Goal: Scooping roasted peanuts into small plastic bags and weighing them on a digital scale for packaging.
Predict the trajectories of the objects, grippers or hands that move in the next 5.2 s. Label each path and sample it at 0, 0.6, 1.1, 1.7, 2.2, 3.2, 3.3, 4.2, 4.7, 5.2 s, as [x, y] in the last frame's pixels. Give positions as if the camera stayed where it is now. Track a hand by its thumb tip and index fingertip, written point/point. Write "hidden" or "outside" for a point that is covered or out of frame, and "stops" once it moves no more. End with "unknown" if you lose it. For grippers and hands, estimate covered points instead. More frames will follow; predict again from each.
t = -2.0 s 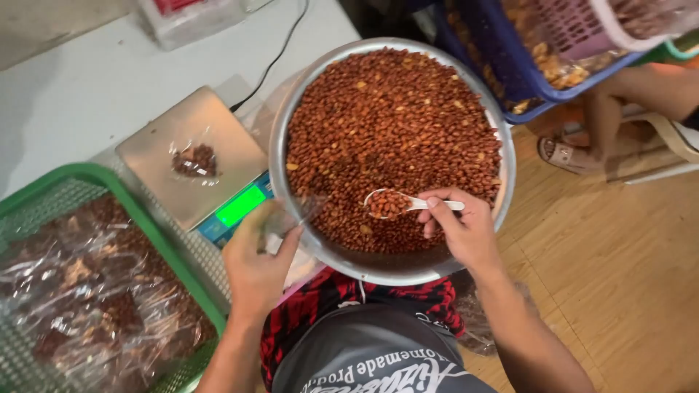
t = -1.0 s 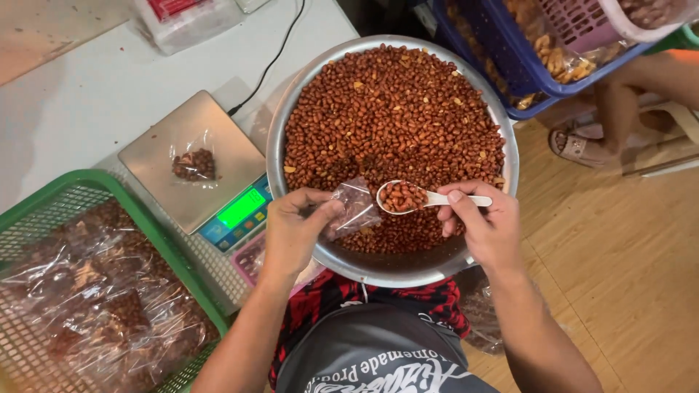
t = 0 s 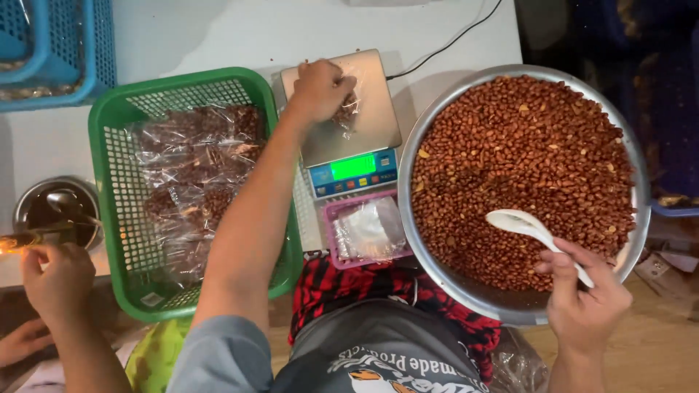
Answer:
white soup spoon: [533, 228] [476, 226] [505, 229] [543, 208] [528, 209] [503, 222] [501, 230] [494, 232] [515, 234] [534, 241]
small clear bag of peanuts: [345, 110] [367, 156] [446, 207] [459, 211] [369, 211] hidden hidden hidden hidden hidden
small clear bag of peanuts: [333, 83] [333, 98] stops
small clear bag of peanuts: hidden hidden hidden hidden hidden hidden hidden [415, 213] [434, 225] [445, 235]
left hand: [356, 77]/[336, 97] [380, 173]/[323, 96] [453, 234]/[456, 168] [457, 236]/[475, 181] [382, 212]/[390, 204] [379, 226]/[367, 217] [386, 231]/[366, 225] [415, 234]/[400, 209] [422, 221]/[427, 221] [444, 209]/[453, 208]
right hand: [561, 254]/[558, 243] [491, 230]/[488, 231] [524, 233]/[517, 236] [570, 221]/[556, 217] [558, 233]/[555, 231] [529, 238]/[525, 230] [524, 241]/[519, 233] [523, 237]/[511, 231] [545, 241]/[534, 235] [568, 248]/[553, 240]

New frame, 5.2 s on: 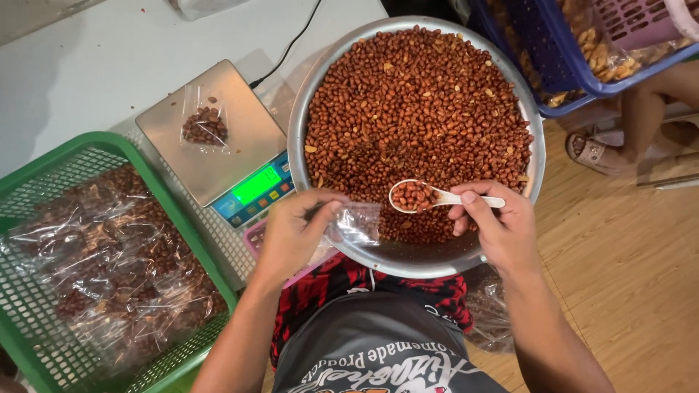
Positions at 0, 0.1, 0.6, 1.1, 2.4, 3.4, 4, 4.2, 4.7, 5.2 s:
white soup spoon: [436, 196] [439, 196] [420, 194] [452, 178] [411, 200] [394, 201] [424, 199] [441, 196] [404, 195] [440, 182]
small clear bag of peanuts: [356, 223] [359, 218] [392, 197] [334, 182] [205, 128] [205, 128] [205, 128] [205, 128] [205, 128] [187, 144]
small clear bag of peanuts: hidden hidden hidden hidden hidden [276, 225] [353, 220] [366, 207] [385, 200] [236, 135]
left hand: [338, 202]/[347, 196] [346, 199]/[356, 195] [390, 212]/[384, 178] [318, 179]/[335, 182] [151, 251]/[136, 243] [281, 236]/[276, 227] [335, 213]/[347, 210] [346, 197]/[349, 193] [389, 216]/[385, 182] [227, 131]/[219, 133]
right hand: [465, 193]/[453, 189] [470, 191]/[458, 189] [438, 201]/[432, 196] [487, 200]/[484, 195] [437, 201]/[432, 196] [415, 196]/[407, 195] [449, 196]/[439, 192] [470, 193]/[459, 188] [425, 212]/[411, 210] [475, 199]/[471, 190]

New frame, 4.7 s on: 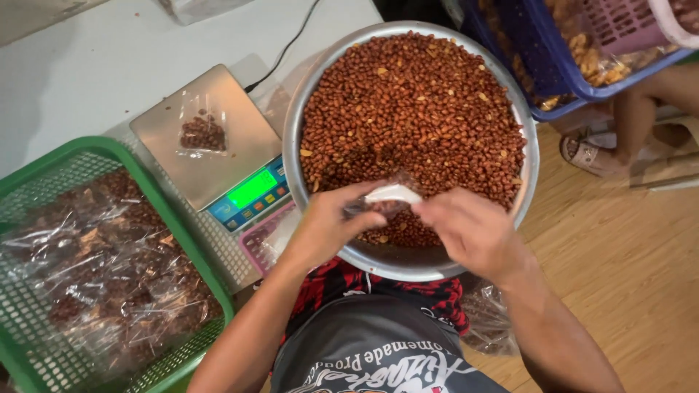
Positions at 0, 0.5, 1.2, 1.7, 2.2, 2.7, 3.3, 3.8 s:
white soup spoon: [404, 196] [439, 184] [380, 201] [391, 204] [402, 194] [403, 187] [414, 172] [408, 204]
small clear bag of peanuts: [202, 131] [185, 147] [141, 188] [290, 212] [322, 204] [327, 204] [336, 209] [178, 117]
small clear bag of peanuts: [384, 202] [235, 138] [194, 134] stops
left hand: [388, 218]/[385, 184] [226, 133]/[218, 135] [167, 187]/[79, 175] [304, 230]/[268, 166] [333, 221]/[313, 166] [334, 225]/[321, 171] [333, 200]/[343, 191] [189, 104]/[182, 90]
right hand: [425, 214]/[411, 212] [474, 201]/[470, 192] [392, 202]/[392, 203] [410, 198]/[403, 204] [424, 189]/[415, 195] [421, 182]/[418, 188] [451, 195]/[446, 195] [434, 217]/[428, 206]

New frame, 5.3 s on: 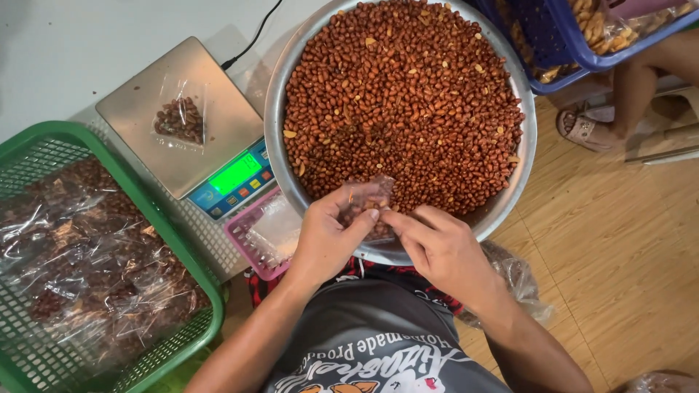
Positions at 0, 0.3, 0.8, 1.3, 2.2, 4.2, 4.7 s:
small clear bag of peanuts: [368, 207] [367, 207] [372, 214] [372, 217] [377, 218] [87, 291] [31, 342]
left hand: [380, 211]/[382, 187] [377, 209]/[378, 189] [377, 211]/[382, 197] [364, 196]/[367, 220] [382, 215]/[380, 188] outside outside/[17, 354]
right hand: [400, 227]/[382, 218] [402, 228]/[382, 218] [407, 225]/[381, 215] [399, 221]/[381, 212] [399, 217]/[387, 206] [390, 200]/[389, 184] [388, 197]/[385, 181]

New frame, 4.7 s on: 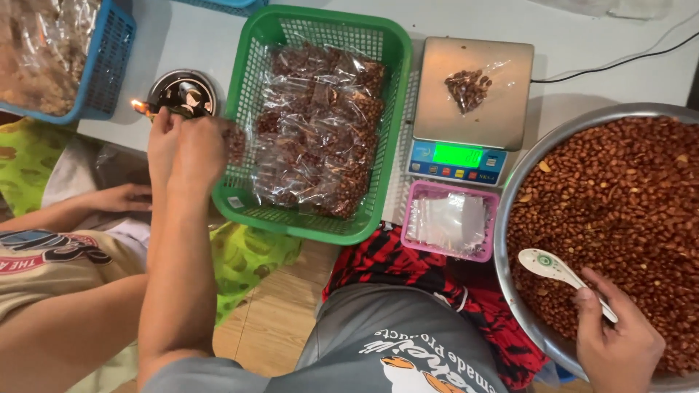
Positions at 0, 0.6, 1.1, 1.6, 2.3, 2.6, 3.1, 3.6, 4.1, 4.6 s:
white soup spoon: [560, 273] [559, 271] [578, 272] [579, 288] [632, 297] [669, 316] [654, 291] [689, 308] [598, 285] [580, 263]
small clear bag of peanuts: [469, 88] [469, 88] [469, 88] [469, 88] [469, 88] [469, 88] [469, 88] [469, 88] [476, 33] [238, 170]
small clear bag of peanuts: [232, 143] [269, 170] hidden hidden hidden hidden hidden hidden hidden hidden
small clear bag of peanuts: hidden hidden hidden [448, 199] [576, 246] [570, 260] [601, 272] [506, 165] [473, 86] [473, 86]
left hand: [219, 145]/[240, 146] [166, 104]/[165, 124] [426, 221]/[428, 209] [459, 215]/[454, 209] [565, 238]/[586, 239] [572, 243]/[573, 243] [600, 285]/[604, 257] [529, 161]/[526, 165] [482, 44]/[492, 32] [233, 172]/[234, 165]
right hand: [588, 288]/[592, 274] [585, 282]/[590, 270] [602, 292]/[602, 282] [596, 287]/[592, 288] [670, 317]/[656, 304] outside/[698, 324] [683, 311]/[662, 301] outside [625, 312]/[624, 301] [614, 274]/[610, 269]

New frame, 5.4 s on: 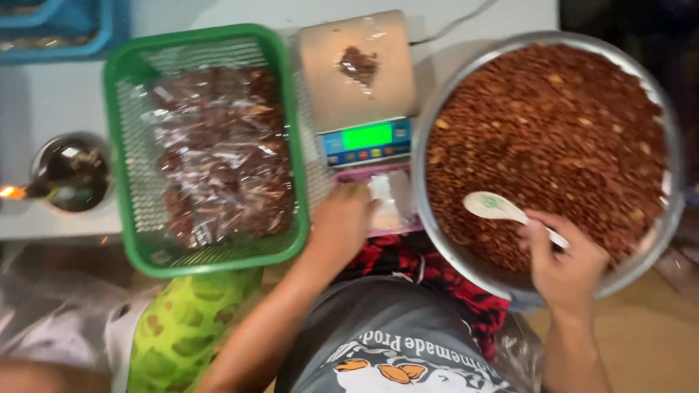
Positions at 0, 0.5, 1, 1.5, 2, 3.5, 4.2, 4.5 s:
white soup spoon: [508, 212] [492, 221] [517, 216] [563, 226] [589, 226] [494, 206] [484, 200] [562, 181]
small clear bag of peanuts: [358, 63] [358, 63] [358, 63] [358, 63] [358, 63] [331, 34] [415, 172] [459, 193]
small clear bag of peanuts: hidden [369, 191] [413, 174] [489, 215] [488, 202] [371, 58] stops
left hand: [353, 209]/[350, 201] [378, 194]/[369, 199] [412, 194]/[396, 150] [478, 203]/[484, 197] [483, 202]/[475, 194] [343, 50]/[331, 12] [429, 186]/[416, 119] [461, 217]/[478, 153]
right hand: [536, 220]/[529, 214] [504, 220]/[501, 222] [546, 221]/[536, 214] [605, 237]/[589, 229] [637, 235]/[617, 226] [509, 211]/[510, 213] [505, 203]/[498, 207] [582, 202]/[571, 200]

